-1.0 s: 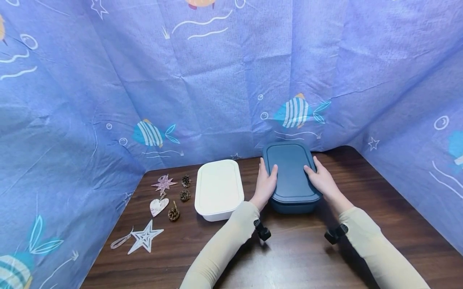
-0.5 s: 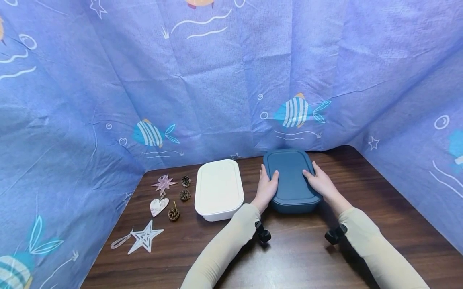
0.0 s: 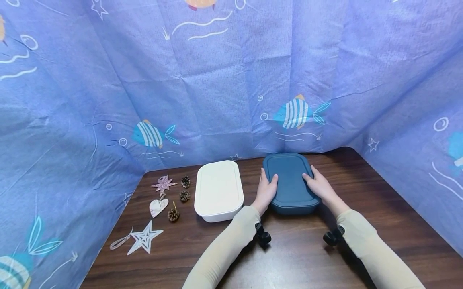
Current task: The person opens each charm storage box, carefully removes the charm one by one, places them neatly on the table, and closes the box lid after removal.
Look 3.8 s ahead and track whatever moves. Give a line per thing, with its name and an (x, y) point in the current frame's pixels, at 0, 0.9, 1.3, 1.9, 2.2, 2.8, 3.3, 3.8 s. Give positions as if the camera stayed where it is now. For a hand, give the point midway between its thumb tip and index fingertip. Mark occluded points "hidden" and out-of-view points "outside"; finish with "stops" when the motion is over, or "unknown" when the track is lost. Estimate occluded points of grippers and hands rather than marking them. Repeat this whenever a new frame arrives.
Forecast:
dark blue box lid: (291, 180) (291, 180) (286, 182) (281, 181) (276, 181) stops
dark blue storage box: (294, 211) (295, 210) (291, 213) (285, 212) (281, 211) stops
right hand: (310, 169) (310, 170) (305, 171) (298, 169) (291, 169) stops

